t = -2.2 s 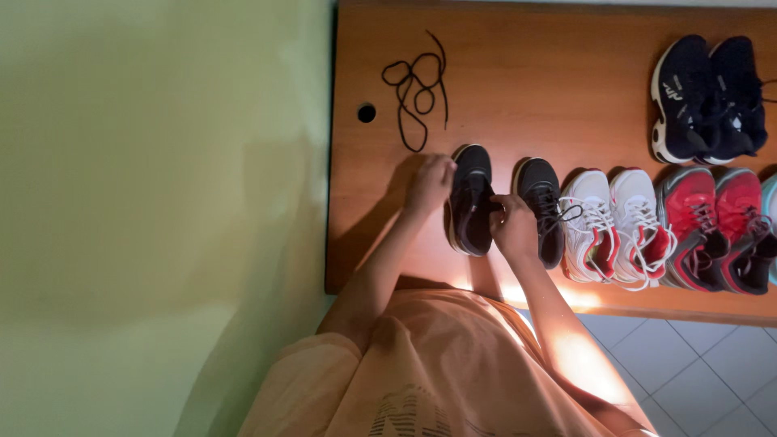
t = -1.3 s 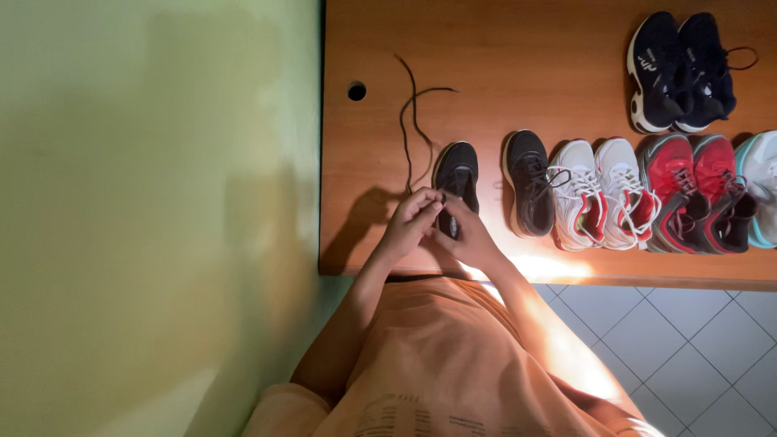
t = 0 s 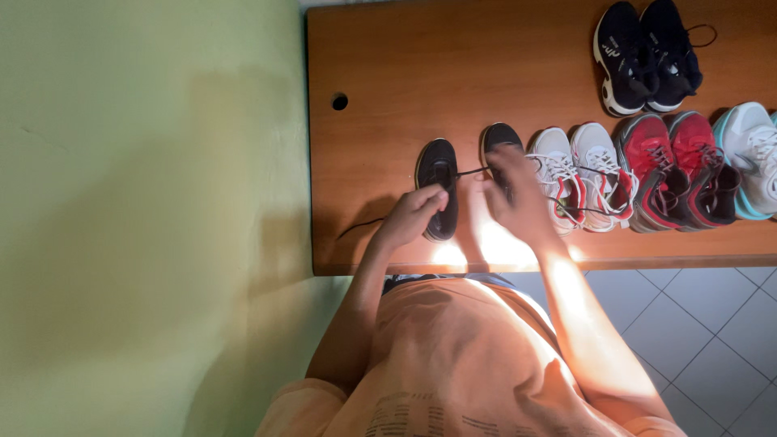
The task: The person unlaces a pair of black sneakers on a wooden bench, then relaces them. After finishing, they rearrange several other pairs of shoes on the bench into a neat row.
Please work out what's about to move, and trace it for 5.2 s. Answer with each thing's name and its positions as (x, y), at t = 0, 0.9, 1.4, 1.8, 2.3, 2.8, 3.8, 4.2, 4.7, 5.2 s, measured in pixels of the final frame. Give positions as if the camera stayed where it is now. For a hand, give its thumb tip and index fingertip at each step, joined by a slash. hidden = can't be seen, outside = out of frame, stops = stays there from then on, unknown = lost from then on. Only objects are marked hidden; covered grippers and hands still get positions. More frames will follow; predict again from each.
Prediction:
small black sneaker: (437, 187) (424, 187) (424, 187) (426, 196) (426, 203) (428, 203) (426, 206) (427, 206) (433, 204) (424, 208)
black shoelace: (471, 172) (466, 162) (459, 179) (516, 171) (518, 172) (518, 168) (515, 170) (518, 169) (482, 166) (468, 166)
left hand: (442, 195)/(437, 210) (397, 179)/(397, 188) (449, 180)/(433, 178) (419, 192)/(419, 182) (426, 194)/(425, 185) (434, 189)/(431, 185) (431, 189)/(429, 187) (426, 188)/(422, 186) (394, 176)/(393, 176) (425, 195)/(416, 186)
right hand: (489, 186)/(497, 160) (562, 162)/(591, 150) (462, 177)/(461, 188) (466, 184)/(464, 185) (447, 183)/(448, 181) (444, 183)/(444, 180) (441, 187)/(438, 184) (431, 194)/(438, 173) (436, 188)/(434, 171) (436, 169)/(432, 178)

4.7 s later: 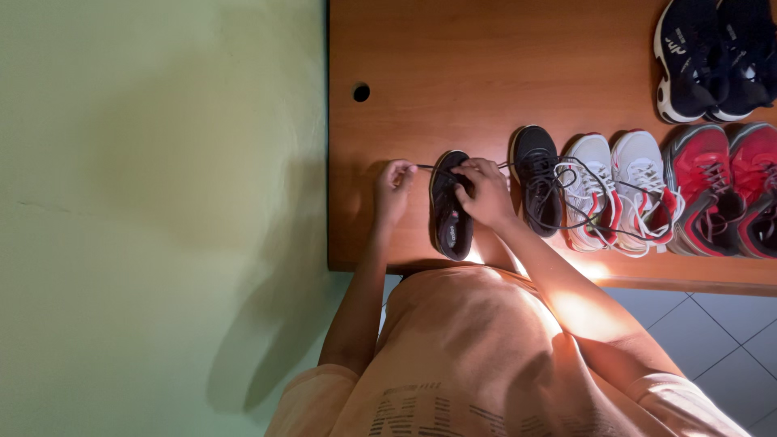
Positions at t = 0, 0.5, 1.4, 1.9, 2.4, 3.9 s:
small black sneaker: (452, 205) (441, 206) (439, 209) (440, 210) (442, 209) (438, 216)
black shoelace: (507, 165) (493, 165) (481, 172) (483, 169) (486, 168) (478, 174)
left hand: (414, 168)/(412, 168) (444, 192)/(435, 181) (430, 190)/(433, 185) (438, 190)/(439, 184) (434, 188)/(435, 185) (395, 176)/(403, 180)
right hand: (457, 188)/(456, 169) (459, 167)/(454, 175) (441, 192)/(443, 188) (442, 193)/(444, 189) (444, 193)/(445, 188) (447, 200)/(453, 187)

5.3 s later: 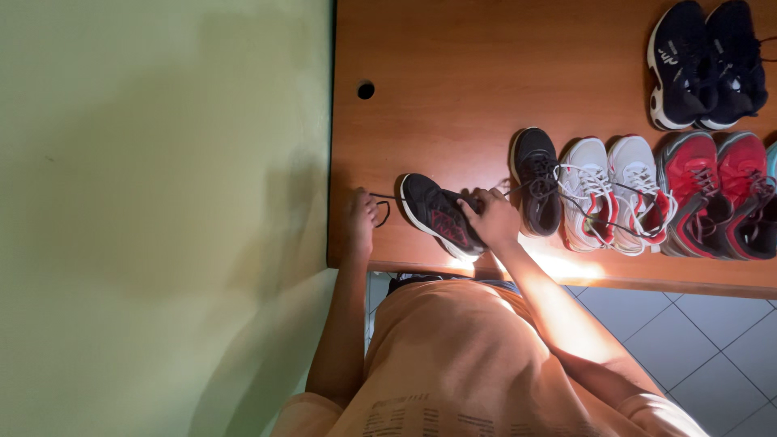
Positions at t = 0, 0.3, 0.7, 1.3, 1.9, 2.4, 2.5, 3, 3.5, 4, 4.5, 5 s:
small black sneaker: (441, 216) (447, 211) (464, 195) (460, 201) (460, 209) (451, 201) (445, 201) (429, 172) stops
black shoelace: (455, 195) (459, 198) (448, 187) (455, 177) (453, 186) (443, 183) (438, 183) (421, 158) (449, 155) (470, 304) outside outside
left hand: (367, 191)/(365, 205) (425, 194)/(415, 205) (401, 208)/(386, 219) (432, 191)/(419, 170) (414, 181)/(411, 184) (407, 210)/(396, 224) (405, 218)/(393, 231) (373, 227)/(369, 248) (367, 311)/(376, 328) (389, 422)/(401, 433) outside outside
right hand: (459, 203)/(473, 198) (463, 211)/(470, 204) (486, 191)/(495, 191) (471, 201)/(486, 170) (472, 201)/(467, 178) (462, 186)/(475, 180) (461, 188)/(472, 188) (467, 218)/(476, 218) (471, 305)/(462, 315) (476, 415)/(462, 416) outside outside

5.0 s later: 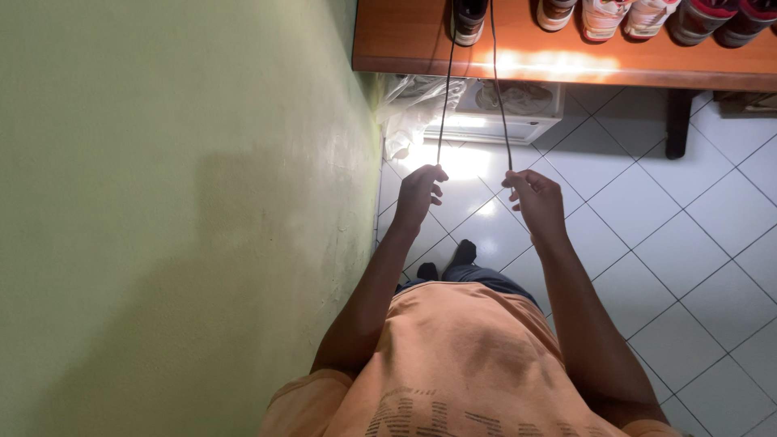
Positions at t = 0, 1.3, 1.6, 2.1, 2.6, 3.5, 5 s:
small black sneaker: (469, 16) (505, 3) (506, 9) (498, 4) outside outside outside
black shoelace: (497, 79) (498, 19) (489, 31) (482, 13) outside (499, 26) (518, 33)
left hand: (436, 170)/(445, 181) (493, 18)/(484, 24) (472, 33)/(466, 39) (462, 32)/(461, 50) outside (432, 47)/(431, 58) (521, 35)/(518, 40)
right hand: (510, 175)/(505, 185) (512, 26)/(518, 10) (515, 30)/(519, 18) (504, 24)/(516, 34) outside (563, 16)/(556, 23) (532, 34)/(533, 35)

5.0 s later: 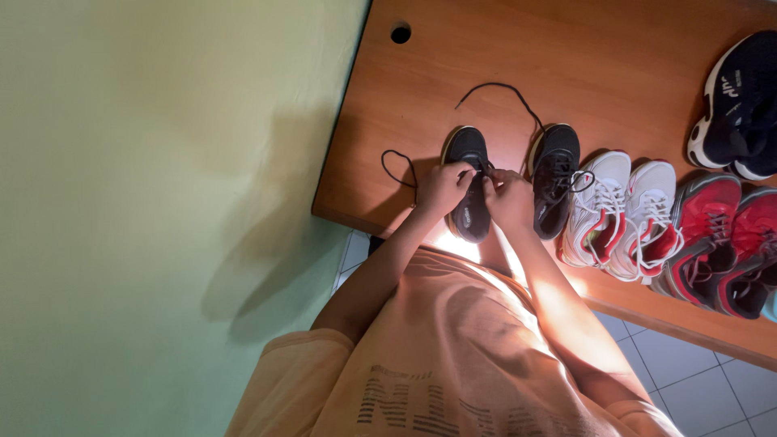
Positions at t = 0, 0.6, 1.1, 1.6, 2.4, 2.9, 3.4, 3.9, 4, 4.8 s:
small black sneaker: (467, 183) (460, 183) (456, 183) (460, 187) (462, 189) (456, 184) (450, 187) (453, 180) (455, 183) (472, 208)
black shoelace: (474, 165) (471, 167) (468, 169) (475, 170) (491, 177) (474, 162) (481, 172) (490, 167) (495, 167) (517, 150)
left hand: (473, 173)/(471, 171) (468, 176)/(466, 174) (464, 178)/(464, 177) (470, 177)/(473, 174) (455, 181)/(441, 181) (453, 177)/(440, 184) (446, 175)/(437, 183) (448, 167)/(436, 175) (458, 163)/(446, 169) (505, 134)/(502, 138)
right hand: (485, 179)/(490, 173) (483, 180)/(485, 176) (471, 188)/(473, 180) (482, 179)/(484, 173) (677, 150)/(673, 160) (477, 171)/(483, 161) (528, 180)/(528, 181) (601, 184)/(603, 189) (580, 186)/(595, 183) (570, 185)/(575, 178)

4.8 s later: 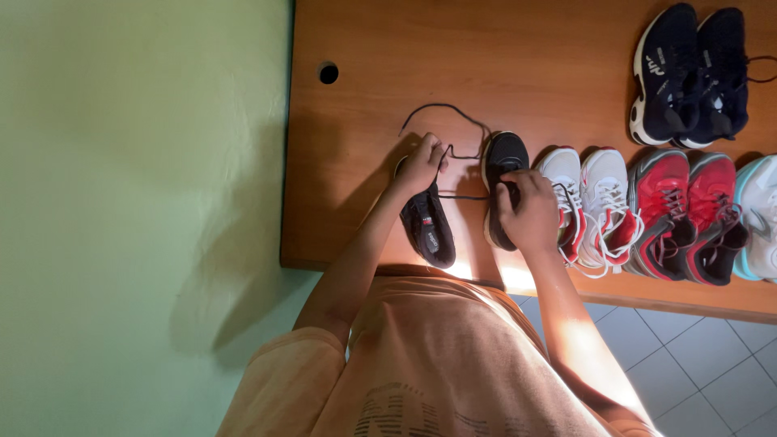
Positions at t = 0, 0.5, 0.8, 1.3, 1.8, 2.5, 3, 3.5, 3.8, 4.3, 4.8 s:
black shoelace: (454, 160) (438, 181) (446, 213) (424, 203) (431, 202) (447, 195) (455, 197) (455, 195) (440, 197) (450, 195) (458, 193)
left hand: (446, 146)/(444, 150) (432, 191)/(422, 189) (397, 200)/(401, 189) (370, 170)/(376, 153) (422, 209)/(420, 205) (425, 217)/(415, 207) (421, 216)/(419, 205) (416, 214)/(416, 210) (363, 201)/(370, 200) (405, 206)/(403, 198) (402, 201)/(399, 208)
right hand: (502, 189)/(506, 183) (472, 132)/(451, 148) (480, 143)/(468, 153) (444, 236)/(440, 226) (437, 223)/(437, 204) (429, 215)/(431, 209) (426, 212)/(427, 208) (426, 215)/(422, 208) (439, 216)/(437, 200) (453, 216)/(469, 201) (465, 211)/(473, 212)

